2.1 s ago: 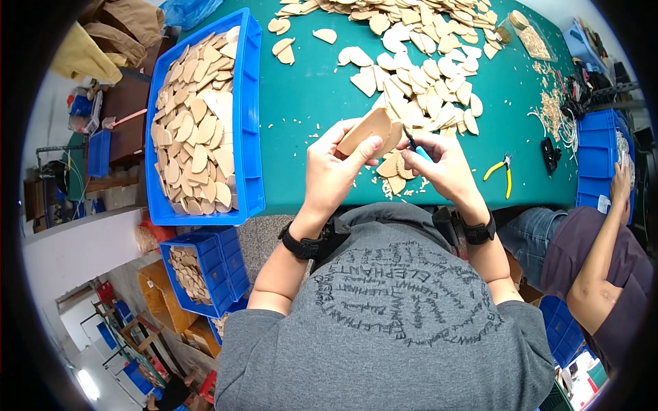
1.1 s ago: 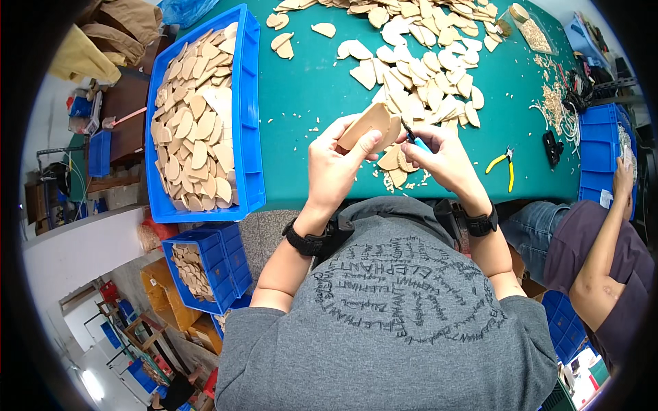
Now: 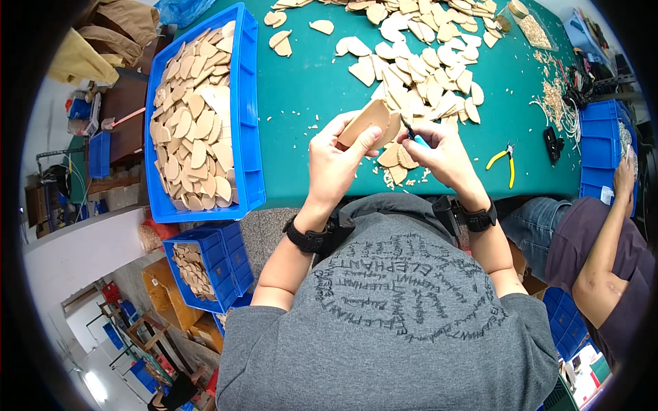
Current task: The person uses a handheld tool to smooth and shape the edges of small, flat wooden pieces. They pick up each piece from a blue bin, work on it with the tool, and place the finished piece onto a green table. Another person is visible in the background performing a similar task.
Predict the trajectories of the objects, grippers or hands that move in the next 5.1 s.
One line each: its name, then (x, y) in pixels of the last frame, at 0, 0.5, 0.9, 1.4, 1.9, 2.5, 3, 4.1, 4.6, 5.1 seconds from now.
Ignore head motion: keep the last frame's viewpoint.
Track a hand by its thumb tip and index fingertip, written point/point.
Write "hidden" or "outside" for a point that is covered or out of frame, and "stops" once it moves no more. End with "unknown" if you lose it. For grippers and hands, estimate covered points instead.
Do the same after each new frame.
blue-handled cutters: (416, 138) (424, 135) (424, 135) (421, 134) (418, 128) (404, 126) (439, 150) (455, 129) (472, 130) (457, 127)
stack of flat wooden pieces: (370, 125) (373, 131) (380, 143) (379, 142) (376, 144) hidden hidden hidden hidden hidden
stack of flat wooden pieces: hidden hidden hidden hidden hidden hidden hidden (407, 109) (387, 97) (426, 106)
left hand: (378, 128)/(372, 112) (379, 131)/(375, 117) (389, 146)/(379, 127) (390, 144)/(380, 127) (385, 145)/(380, 131) (174, 134)/(167, 133) (316, 94)/(310, 82) (407, 122)/(409, 122) (391, 104)/(380, 92) (434, 112)/(424, 94)
right hand: (404, 142)/(399, 143) (411, 142)/(405, 139) (414, 145)/(407, 136) (414, 144)/(409, 137) (409, 138)/(405, 135) (392, 133)/(389, 131) (425, 151)/(423, 149) (439, 131)/(442, 131) (454, 130)/(460, 126) (439, 122)/(443, 121)

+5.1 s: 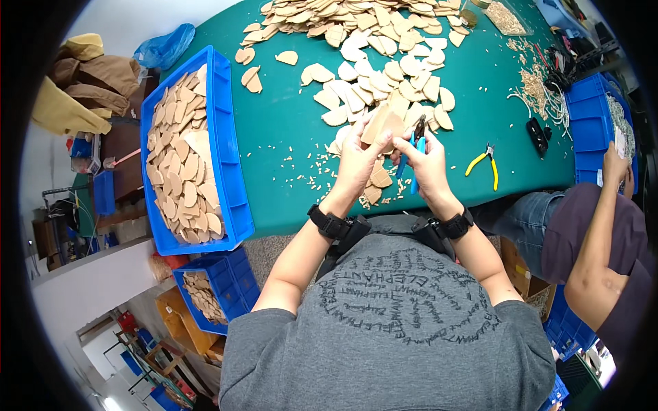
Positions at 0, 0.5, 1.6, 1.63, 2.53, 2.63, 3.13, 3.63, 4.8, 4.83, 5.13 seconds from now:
blue-handled cutters: (417, 142) (409, 153) (411, 148) (411, 148) (404, 150) (404, 150) (400, 133) (398, 146) (394, 155) (397, 156) (423, 167)
stack of flat wooden pieces: (382, 126) (359, 142) (364, 158) (365, 158) (365, 162) (364, 163) (367, 173) (355, 168) (172, 188) (172, 188) hidden
left hand: (389, 133)/(381, 114) (370, 151)/(359, 125) (371, 169)/(366, 134) (372, 171)/(368, 136) (374, 176)/(370, 139) (373, 176)/(370, 140) (368, 186)/(369, 151) (355, 179)/(357, 145) (178, 189)/(172, 187) (192, 170)/(179, 166) (346, 122)/(331, 102)
right hand: (397, 140)/(403, 138) (393, 155)/(392, 150) (399, 155)/(392, 147) (398, 155)/(392, 147) (396, 161)/(390, 150) (394, 159)/(391, 149) (378, 134)/(374, 132) (379, 157)/(376, 151) (393, 131)/(381, 141) (399, 134)/(384, 142) (421, 153)/(410, 151)

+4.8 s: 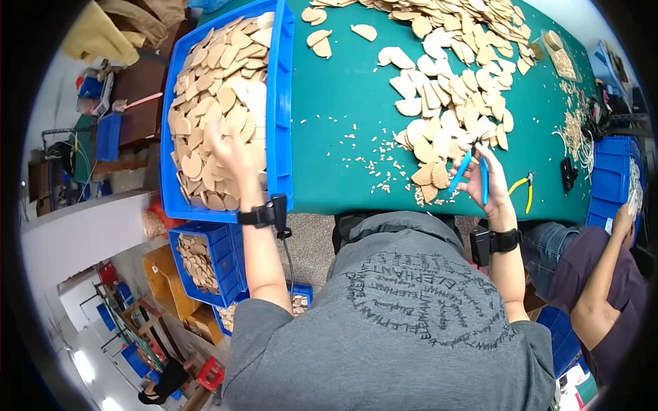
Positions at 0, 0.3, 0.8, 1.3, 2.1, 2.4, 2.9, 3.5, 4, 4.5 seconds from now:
blue-handled cutters: (472, 164) (490, 181) (516, 184) (504, 149) (481, 155) (483, 164) (483, 161) (480, 160) (485, 157) (480, 154)
stack of flat wooden pieces: hidden (404, 93) (393, 87) (428, 116) (443, 136) (441, 142) (446, 146) stops
left hand: (236, 124)/(219, 116) (412, 114)/(400, 90) (389, 88)/(380, 67) (432, 115)/(427, 114) (453, 138)/(440, 119) (455, 151)/(438, 121) (459, 155)/(446, 124) (458, 157)/(446, 127) (455, 164)/(444, 129) (451, 150)/(451, 138)
right hand: (480, 145)/(461, 147) (493, 169)/(479, 162) (519, 175)/(509, 169) (488, 151)/(489, 145) (462, 147)/(465, 147) (468, 163)/(465, 155) (474, 164)/(469, 157) (472, 164)/(468, 158) (474, 160)/(470, 155) (470, 158)/(466, 145)

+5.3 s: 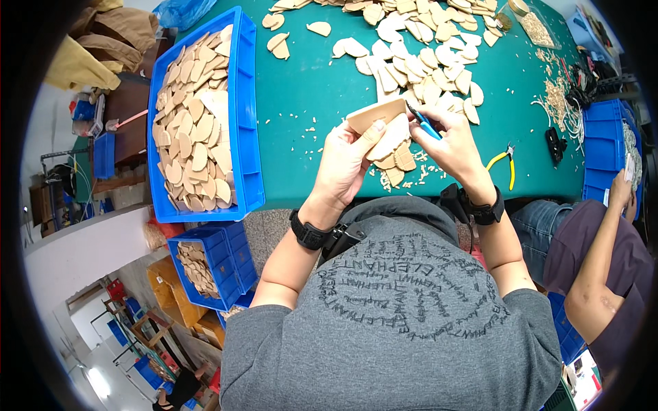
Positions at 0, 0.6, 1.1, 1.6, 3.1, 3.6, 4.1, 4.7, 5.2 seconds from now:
blue-handled cutters: (424, 123) (422, 121) (418, 123) (418, 107) (460, 161) (456, 129) (445, 127) (435, 127) (429, 124)
stack of flat wooden pieces: (381, 124) (381, 123) (380, 125) (368, 128) hidden hidden hidden hidden hidden
stack of flat wooden pieces: hidden hidden hidden hidden (384, 90) (405, 114) (404, 137) (390, 133) (377, 135)
left hand: (381, 121)/(386, 110) (381, 122)/(384, 109) (382, 124)/(381, 111) (367, 125)/(375, 116) (394, 87)/(376, 81) (407, 120)/(405, 100) (412, 149)/(403, 121) (394, 145)/(391, 115) (383, 150)/(382, 116)
right hand: (413, 129)/(407, 113) (411, 126)/(405, 111) (406, 126)/(406, 118) (401, 107)/(389, 100) (452, 150)/(449, 147) (442, 131)/(440, 122) (440, 138)/(433, 125) (426, 135)/(423, 129) (413, 130)/(415, 127)

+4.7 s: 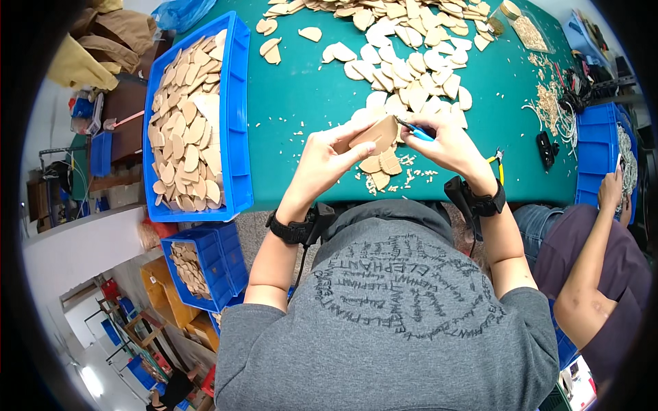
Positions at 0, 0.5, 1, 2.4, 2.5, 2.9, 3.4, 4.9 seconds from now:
blue-handled cutters: (416, 130) (411, 128) (410, 133) (405, 134) (405, 134) (401, 134) (405, 126) (333, 152)
stack of flat wooden pieces: (370, 137) (357, 139) (362, 145) (358, 137) (357, 137) (354, 136) (353, 139) (180, 152)
left hand: (374, 148)/(373, 119) (362, 153)/(363, 120) (363, 163)/(363, 115) (354, 153)/(354, 110) (352, 151)/(352, 110) (354, 153)/(349, 109) (353, 153)/(349, 112) (178, 160)/(171, 142)
right hand: (407, 139)/(405, 132) (395, 133)/(398, 131) (396, 140)/(392, 132) (391, 142)/(390, 133) (390, 140)/(388, 130) (388, 138)/(386, 129) (386, 131)/(387, 134) (315, 155)/(316, 154)

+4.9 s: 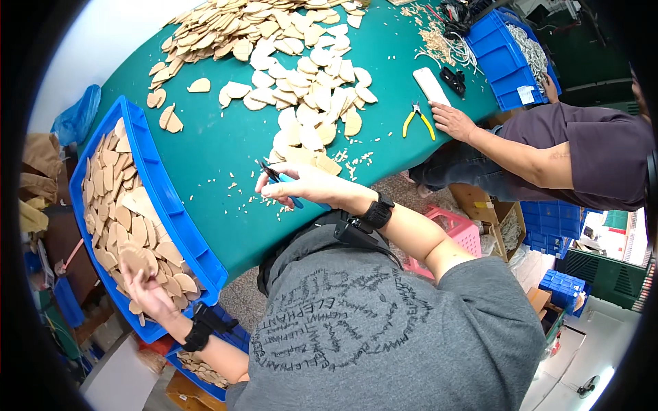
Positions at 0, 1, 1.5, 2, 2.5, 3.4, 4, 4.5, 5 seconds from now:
blue-handled cutters: (278, 182) (386, 148) (394, 137) (398, 116) (400, 107) (368, 132) (336, 140) (327, 138) (326, 137)
stack of flat wooden pieces: hidden (317, 99) (298, 103) (343, 97) (351, 116) (312, 134) (278, 150) (271, 154) (269, 154)
left hand: (138, 271)/(122, 256) (329, 108)/(309, 89) (309, 105)/(294, 97) (344, 96)/(333, 93) (355, 108)/(353, 110) (302, 133)/(293, 125) (283, 149)/(262, 140) (278, 154)/(254, 142) (276, 152)/(256, 142)
right hand: (264, 194)/(262, 193) (375, 157)/(373, 154) (385, 145)/(381, 142) (388, 115)/(387, 110) (389, 110)/(386, 113) (352, 140)/(346, 120) (323, 150)/(317, 140) (315, 147)/(309, 138) (313, 145)/(310, 143)

